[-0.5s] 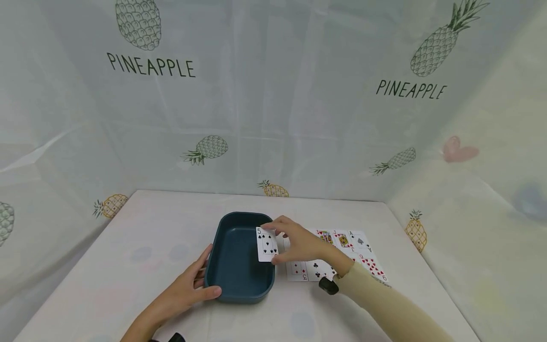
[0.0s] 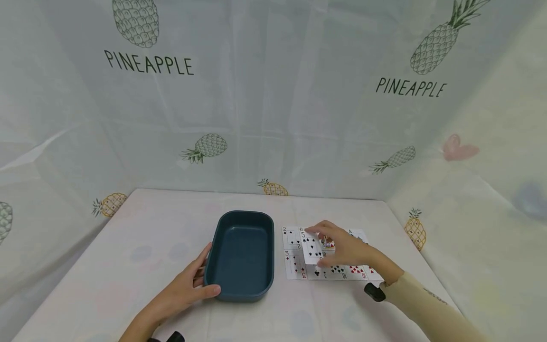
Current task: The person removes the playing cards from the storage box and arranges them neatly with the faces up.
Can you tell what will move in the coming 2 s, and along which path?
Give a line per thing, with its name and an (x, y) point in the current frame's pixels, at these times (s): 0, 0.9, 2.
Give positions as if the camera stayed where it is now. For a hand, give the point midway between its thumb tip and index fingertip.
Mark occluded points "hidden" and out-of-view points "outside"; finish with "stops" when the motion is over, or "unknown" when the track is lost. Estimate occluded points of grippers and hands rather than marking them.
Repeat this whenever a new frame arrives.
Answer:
black-suit number playing card: (311, 247) (376, 256) (392, 266)
right hand: (313, 250) (381, 259) (394, 270)

